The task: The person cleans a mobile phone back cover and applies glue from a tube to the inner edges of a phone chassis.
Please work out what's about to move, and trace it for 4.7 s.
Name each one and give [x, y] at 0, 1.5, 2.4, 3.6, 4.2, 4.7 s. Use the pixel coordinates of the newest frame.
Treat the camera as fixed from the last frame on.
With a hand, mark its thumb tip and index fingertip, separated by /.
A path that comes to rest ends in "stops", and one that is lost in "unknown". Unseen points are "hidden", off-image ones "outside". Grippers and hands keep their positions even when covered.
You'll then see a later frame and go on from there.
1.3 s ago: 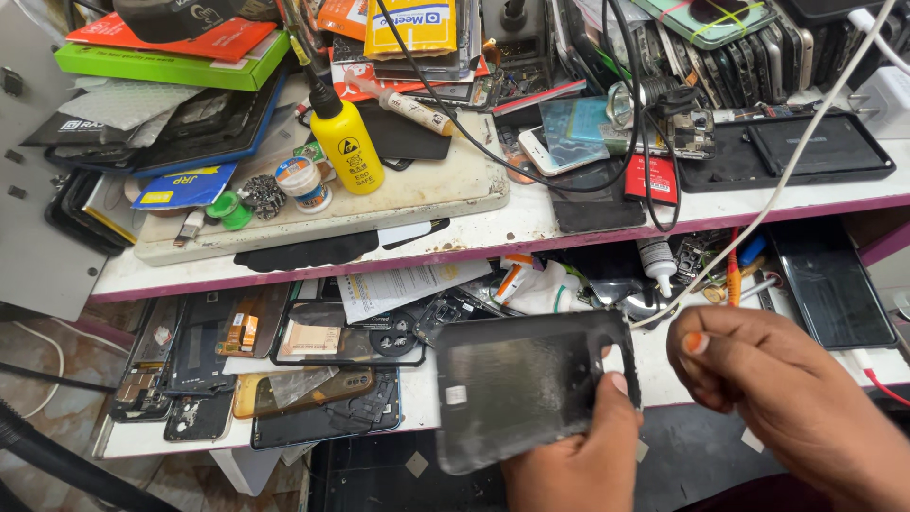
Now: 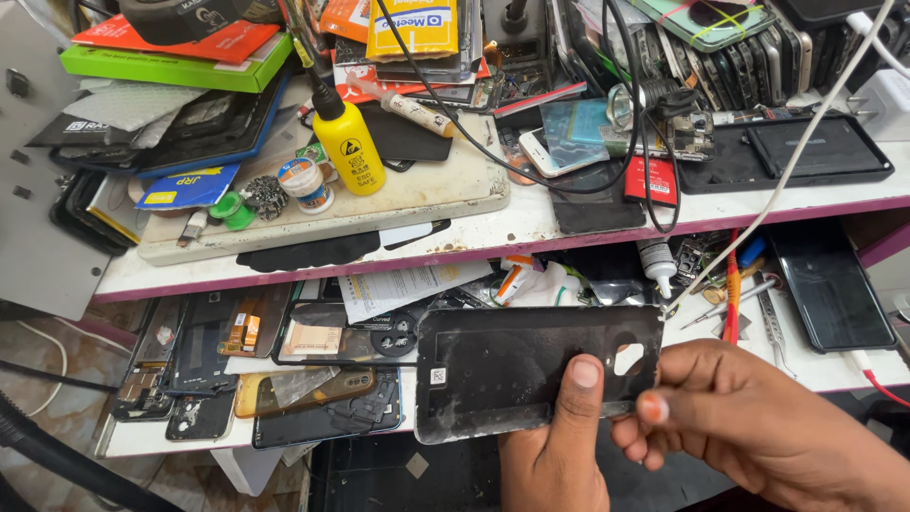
black phone back cover: [537, 370] [549, 384] [537, 363] [629, 406] [606, 375] [597, 381]
left hand: [581, 357]/[600, 341] [591, 371]/[599, 348] [570, 358]/[578, 326] [632, 378]/[663, 360] [609, 405]/[617, 353] [604, 384]/[620, 368]
right hand: [642, 399]/[627, 411] [625, 412]/[614, 405] [609, 411]/[602, 422] [677, 359]/[660, 316] [641, 353]/[636, 331] [633, 369]/[638, 348]

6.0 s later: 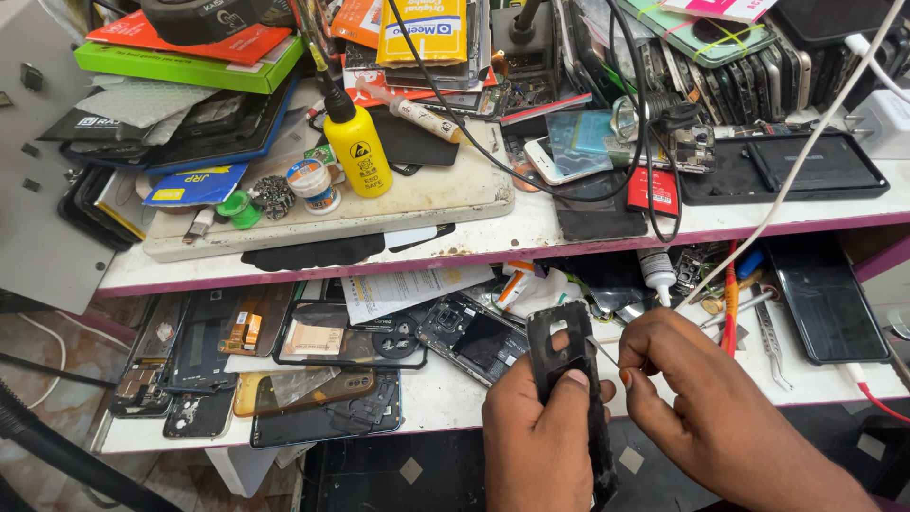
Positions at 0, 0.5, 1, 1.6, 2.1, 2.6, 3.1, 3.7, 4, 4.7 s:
black phone back cover: [572, 391] [561, 391] [560, 388] [611, 395] [625, 384] [607, 376] [585, 381] [564, 386] [607, 382] [607, 382]
left hand: [576, 361]/[590, 347] [562, 355]/[578, 349] [565, 363]/[579, 334] [623, 393]/[645, 369] [614, 402]/[625, 348] [605, 394]/[615, 351] [590, 381]/[598, 339] [571, 369]/[580, 334] [615, 391]/[634, 365] [617, 386]/[632, 349]
right hand: [631, 389]/[635, 368] [651, 370]/[646, 362] [644, 441]/[618, 411] [649, 343]/[635, 366] [638, 369]/[639, 383] [642, 380]/[646, 374] [635, 392]/[636, 374] [620, 385]/[633, 408] [640, 341]/[623, 356] [646, 342]/[625, 357]

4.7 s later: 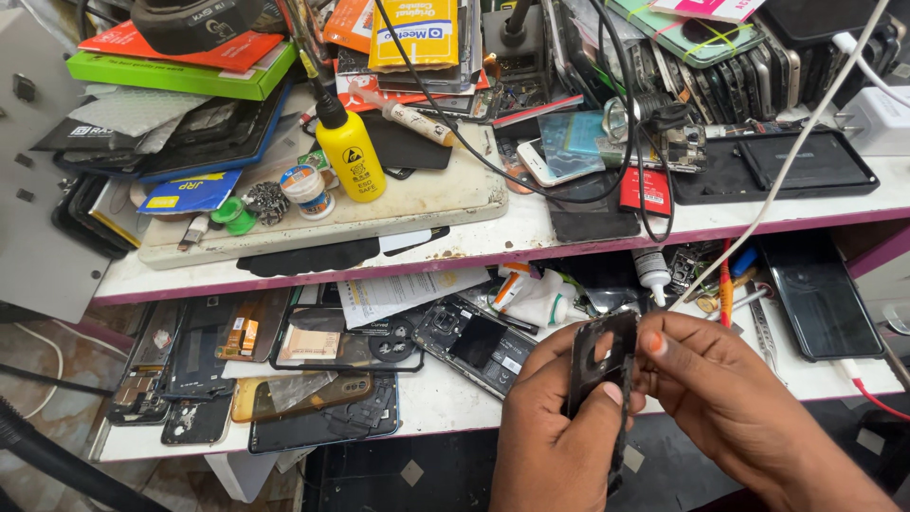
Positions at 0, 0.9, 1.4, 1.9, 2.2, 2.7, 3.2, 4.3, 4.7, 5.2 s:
black phone back cover: [603, 384] [605, 379] [600, 377] [650, 380] [640, 377] [596, 377] [588, 392] [567, 386] [573, 365] [577, 367]
left hand: [611, 387]/[627, 351] [611, 384]/[626, 357] [608, 381]/[628, 354] [625, 423]/[634, 343] [624, 410]/[633, 338] [600, 386]/[608, 343] [596, 383]/[601, 333] [569, 370]/[572, 322] [577, 378]/[583, 328] [580, 381]/[585, 332]
right hand: [641, 343]/[621, 359] [640, 346]/[626, 365] [628, 365]/[620, 371] [663, 390]/[642, 371] [642, 371]/[644, 370] [638, 383]/[641, 366] [642, 385]/[635, 372] [653, 394]/[658, 391] [637, 385]/[642, 350] [620, 372]/[612, 362]

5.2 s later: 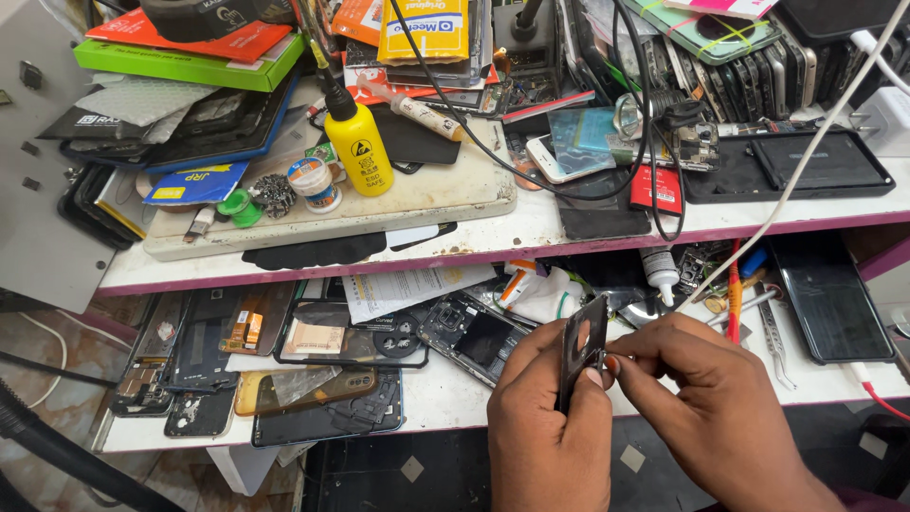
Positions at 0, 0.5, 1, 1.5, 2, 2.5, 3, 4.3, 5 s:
black phone back cover: [584, 364] [540, 378] [597, 393] [598, 388] [595, 388] [593, 384] [587, 377] [574, 373] [554, 383]
left hand: [588, 379]/[593, 329] [542, 350]/[537, 302] [609, 375]/[615, 331] [605, 375]/[613, 330] [603, 375]/[607, 329] [605, 375]/[609, 326] [596, 371]/[604, 327] [582, 367]/[584, 322] [556, 352]/[553, 306]
right hand: [628, 370]/[620, 360] [629, 400]/[630, 396] [635, 358]/[624, 367] [632, 373]/[617, 362] [631, 367]/[608, 364] [632, 355]/[613, 365] [625, 382]/[609, 355] [631, 394]/[632, 376] [661, 419]/[653, 407]

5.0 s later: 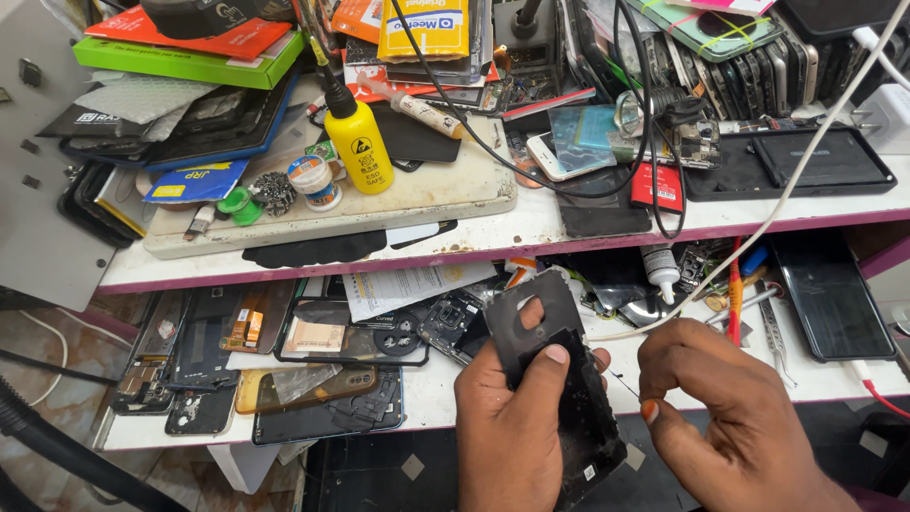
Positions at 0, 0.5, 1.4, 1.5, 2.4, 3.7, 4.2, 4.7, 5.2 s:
black phone back cover: [556, 381] [514, 372] [594, 361] [589, 361] [531, 380] [531, 386] [576, 375] [636, 277] [633, 306]
open phone chassis: [458, 326] [458, 326] [458, 326] [458, 326] [458, 326] [458, 326] [458, 326] [458, 326] [501, 356]
left hand: [558, 350]/[554, 304] [510, 333]/[505, 291] [599, 368]/[611, 335] [592, 365]/[599, 325] [523, 340]/[516, 296] [513, 341]/[518, 316] [540, 353]/[511, 326] [470, 358]/[435, 357] [491, 352]/[455, 344]
right hand: [663, 417]/[655, 405] [682, 430]/[680, 423] [630, 368]/[625, 362] [630, 365]/[627, 362] [639, 471]/[664, 459] [653, 455]/[622, 441] [640, 387]/[622, 364] [642, 341]/[657, 297] [562, 414]/[568, 330]

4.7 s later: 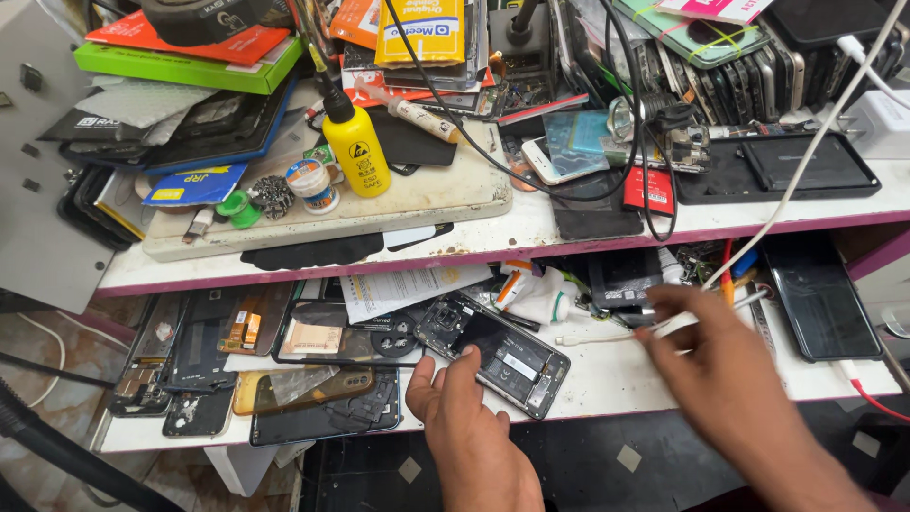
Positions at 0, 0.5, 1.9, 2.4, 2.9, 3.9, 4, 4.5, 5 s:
black phone back cover: [626, 282] [616, 306] stops
open phone chassis: [492, 354] [497, 351] [525, 370] [525, 375] [528, 355] [493, 356] [480, 356] [427, 348] [440, 353]
white glue tube: [668, 263] [668, 263] [659, 267] [588, 313] [522, 368] [492, 370] [475, 366] [402, 356] [412, 358]
small white glue cap: [662, 298] [662, 298] [684, 292] [665, 336] [642, 391] [613, 406] [596, 390] [642, 352] [574, 342]
left hand: [466, 362]/[432, 362] [487, 357]/[451, 349] [496, 351]/[470, 318] [510, 351]/[536, 338] [446, 332]/[528, 336] [411, 331]/[493, 340] [404, 336]/[487, 340] [329, 337]/[409, 323] [352, 328]/[422, 316]
right hand: [634, 345]/[648, 302] [556, 417]/[562, 334] [674, 297]/[697, 294] [673, 348]/[677, 347] [645, 403]/[637, 389] [630, 413]/[632, 393] [618, 420]/[614, 380] [646, 366]/[658, 346] [638, 351]/[634, 326]

